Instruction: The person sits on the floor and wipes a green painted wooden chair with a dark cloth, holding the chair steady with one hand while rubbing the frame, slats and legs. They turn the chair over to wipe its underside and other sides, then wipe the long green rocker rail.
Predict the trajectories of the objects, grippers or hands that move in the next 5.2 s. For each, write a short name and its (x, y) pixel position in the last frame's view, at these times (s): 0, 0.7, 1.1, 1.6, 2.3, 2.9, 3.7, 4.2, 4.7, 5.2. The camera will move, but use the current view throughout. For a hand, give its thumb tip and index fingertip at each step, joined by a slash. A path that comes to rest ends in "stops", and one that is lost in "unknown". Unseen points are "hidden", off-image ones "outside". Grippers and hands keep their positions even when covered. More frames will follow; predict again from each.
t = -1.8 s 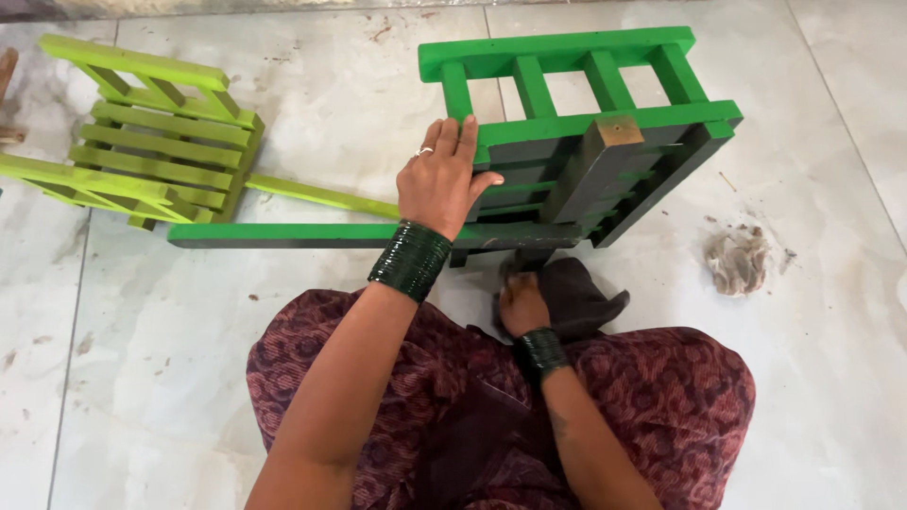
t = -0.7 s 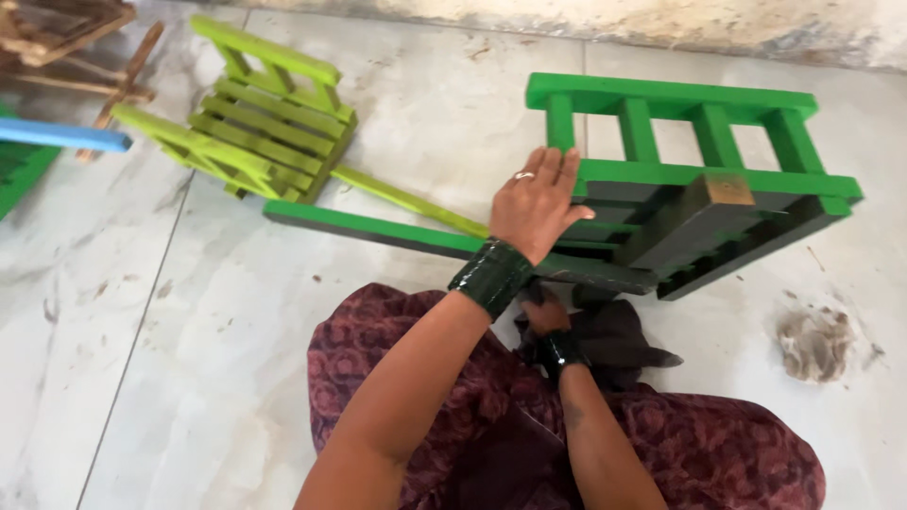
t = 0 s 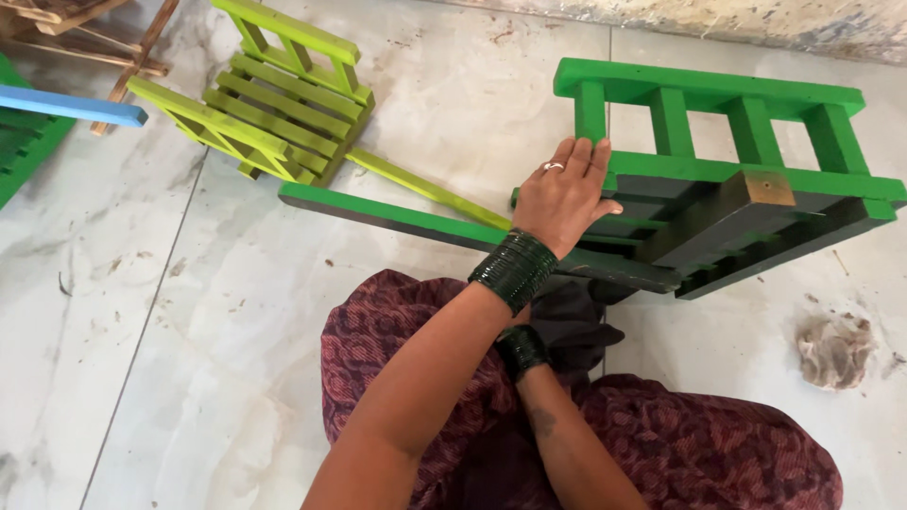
green wooden slatted chair with long rail: (673, 220) (669, 197) (664, 184) (666, 178) (640, 189) (607, 190) (599, 181) (612, 176) (681, 210) (664, 312)
dark grey cloth: (570, 323) (578, 307) (583, 296) (583, 286) (556, 311) (515, 304) (538, 319) (517, 310) (555, 311) (571, 381)
left hand: (615, 211)/(601, 140) (624, 187)/(605, 116) (626, 164)/(610, 92) (621, 149)/(603, 75) (578, 171)/(559, 93) (543, 177)/(526, 96) (504, 179)/(533, 120) (485, 288)/(471, 286) (490, 250)/(489, 227) (522, 371)/(517, 342)
right hand: (459, 278)/(471, 262) (481, 295)/(495, 275) (488, 287)/(506, 264) (479, 273)/(501, 243) (457, 271)/(490, 229) (561, 225)/(557, 230) (571, 266)/(614, 243) (519, 178)/(585, 163) (638, 228)/(700, 223) (586, 351)/(647, 337)

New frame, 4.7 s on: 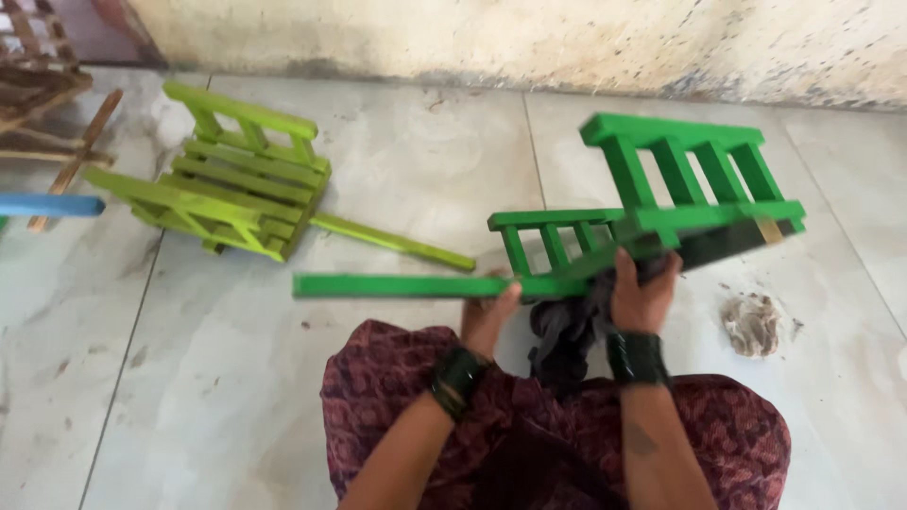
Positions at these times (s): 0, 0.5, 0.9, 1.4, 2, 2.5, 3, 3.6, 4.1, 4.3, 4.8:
green wooden slatted chair with long rail: (645, 238) (650, 311) (592, 278) (570, 231) (568, 227) (574, 213) (585, 218) (570, 226) stops
dark grey cloth: (570, 329) (591, 383) (545, 362) (517, 349) (696, 338) (622, 293) (554, 283) (577, 324) (698, 334) (570, 334) (539, 357)
left hand: (518, 288)/(507, 273) (563, 375)/(554, 354) (548, 337)/(547, 311) (524, 300)/(503, 263) (522, 299)/(501, 277) (529, 296)/(514, 270) (525, 302)/(509, 277) (526, 303)/(513, 276) (521, 297)/(508, 272) stops
right hand: (618, 255)/(656, 245) (599, 355)/(638, 336) (565, 310)/(569, 301) (514, 304)/(513, 301) (808, 363)/(785, 330) (564, 289)/(538, 261) (515, 242)/(502, 234) (605, 366)/(581, 353) (744, 349)/(746, 322) (592, 302)/(601, 272) (538, 319)/(548, 291)

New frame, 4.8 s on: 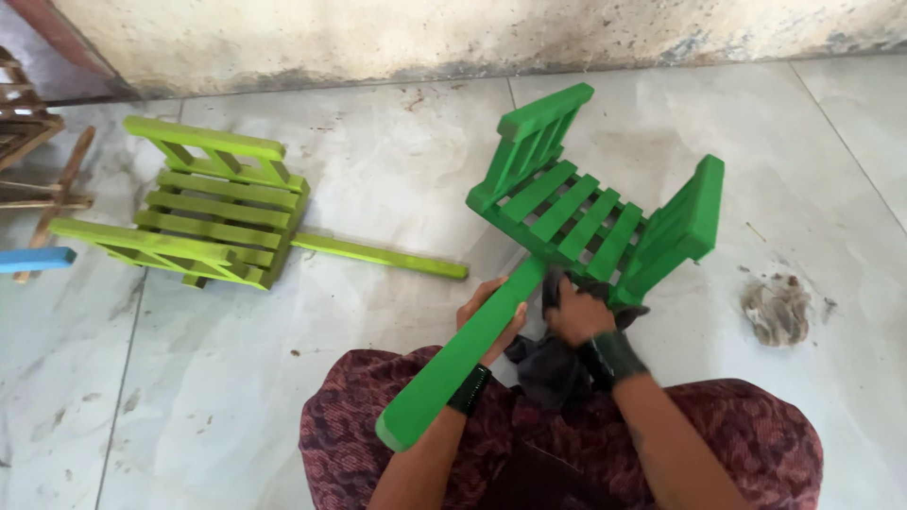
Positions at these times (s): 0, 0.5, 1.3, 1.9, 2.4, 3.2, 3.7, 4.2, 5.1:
dark grey cloth: (553, 357) (547, 364) (555, 368) (547, 363) (555, 313) (534, 315) (544, 300) (547, 297) (539, 276)
right hand: (548, 318)/(557, 286) (549, 312)/(565, 293) (575, 366)/(579, 326) (530, 300)/(539, 254) (574, 251)/(585, 220) (493, 214)/(474, 179) (520, 186)/(505, 144) (553, 192)/(556, 160) (533, 131)/(559, 112)

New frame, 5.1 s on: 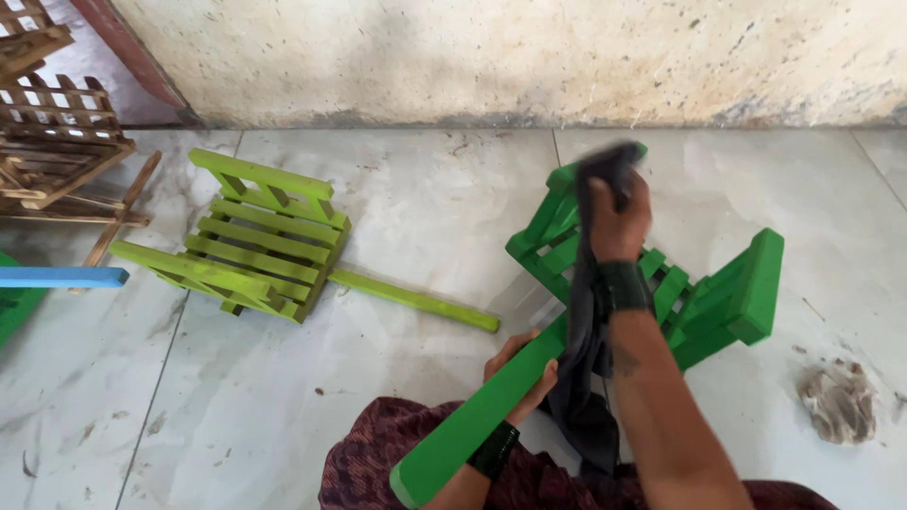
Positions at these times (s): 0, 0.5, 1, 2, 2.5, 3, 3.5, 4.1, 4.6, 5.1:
green wooden slatted chair with long rail: (624, 269) (632, 267) (625, 258) (604, 280) stops
dark grey cloth: (584, 326) (574, 317) (573, 322) (592, 436) (611, 406) (578, 414) (559, 403) (549, 407) (559, 412) (596, 412)
left hand: (554, 364)/(539, 335) (543, 361)/(528, 336) (544, 366)/(530, 338) (535, 362)/(521, 332) (529, 359)/(515, 330) (536, 356)/(522, 328) (536, 361)/(522, 331) (542, 357)/(525, 329) (550, 359)/(525, 321) (558, 374)/(515, 314)
right hand: (588, 180)/(615, 162) (537, 185)/(551, 161) (532, 189)/(539, 172) (670, 436)/(671, 412) (701, 320)/(722, 305) (627, 387)/(644, 355) (563, 321)/(561, 298) (551, 365)/(569, 320) (561, 341)/(557, 303) (529, 355)/(545, 325)

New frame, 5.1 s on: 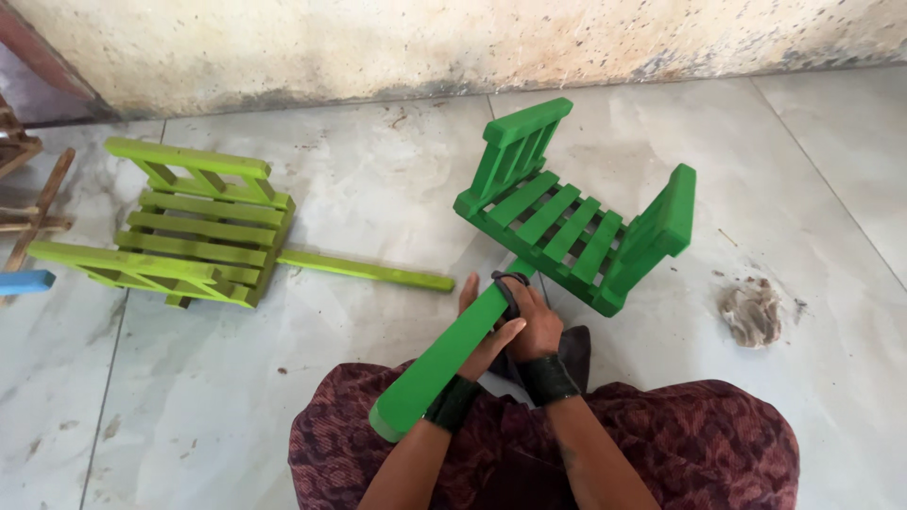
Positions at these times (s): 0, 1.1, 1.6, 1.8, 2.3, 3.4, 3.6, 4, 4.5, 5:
dark grey cloth: (560, 354) (490, 382) (500, 360) (491, 359) (510, 378) (495, 366) (501, 369) (493, 356) (450, 371) (489, 352)
left hand: (522, 322)/(475, 273) (356, 402)/(392, 347) (352, 410)/(392, 364) (348, 407)/(387, 365) (348, 389)/(388, 350) (327, 396)/(326, 342) (326, 395)/(312, 346) (330, 392)/(320, 344) (325, 391)/(322, 343) (331, 388)/(329, 343)
right hand: (493, 311)/(505, 280) (424, 429)/(400, 391) (515, 293)/(511, 258) (506, 296)/(515, 258) (423, 387)/(418, 352) (382, 392)/(374, 378) (361, 398)/(337, 365) (504, 289)/(499, 266) (458, 348)/(446, 314) (512, 310)/(510, 276)

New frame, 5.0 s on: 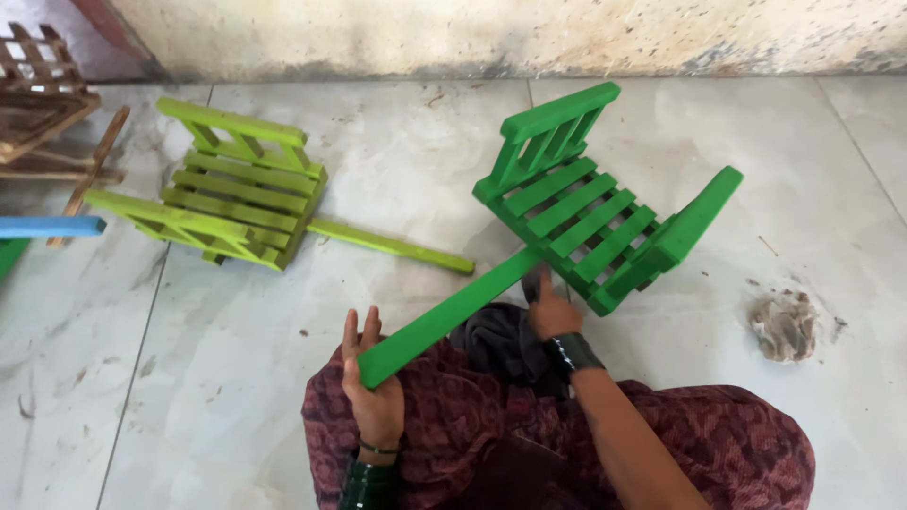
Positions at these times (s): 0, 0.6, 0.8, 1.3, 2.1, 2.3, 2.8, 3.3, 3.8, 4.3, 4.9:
green wooden slatted chair with long rail: (574, 217) (576, 220) (574, 218) (571, 217) (576, 217) (576, 219) (570, 221) (567, 219) (567, 218) (588, 243) (550, 211)
dark grey cloth: (506, 340) (479, 359) (490, 358) (501, 328) (489, 360) (481, 362) (458, 362) (513, 348) (520, 331) (562, 334) (531, 290)
left hand: (348, 355)/(350, 312) (346, 360)/(332, 321) (337, 361)/(340, 321) (336, 354)/(356, 316) (338, 344)/(369, 311) (359, 339)/(378, 304) (323, 338)/(355, 300) (369, 353)/(340, 303) (392, 356)/(369, 318) (328, 377)/(338, 360) (259, 316)/(282, 310)
right hand: (533, 300)/(534, 267) (353, 383)/(347, 355) (378, 373)/(371, 343) (561, 288)/(548, 275) (427, 343)/(398, 340) (404, 372)/(391, 360) (371, 385)/(346, 364) (592, 339)/(586, 331) (620, 293)/(604, 287) (628, 289)/(647, 281) (540, 222)/(557, 207)

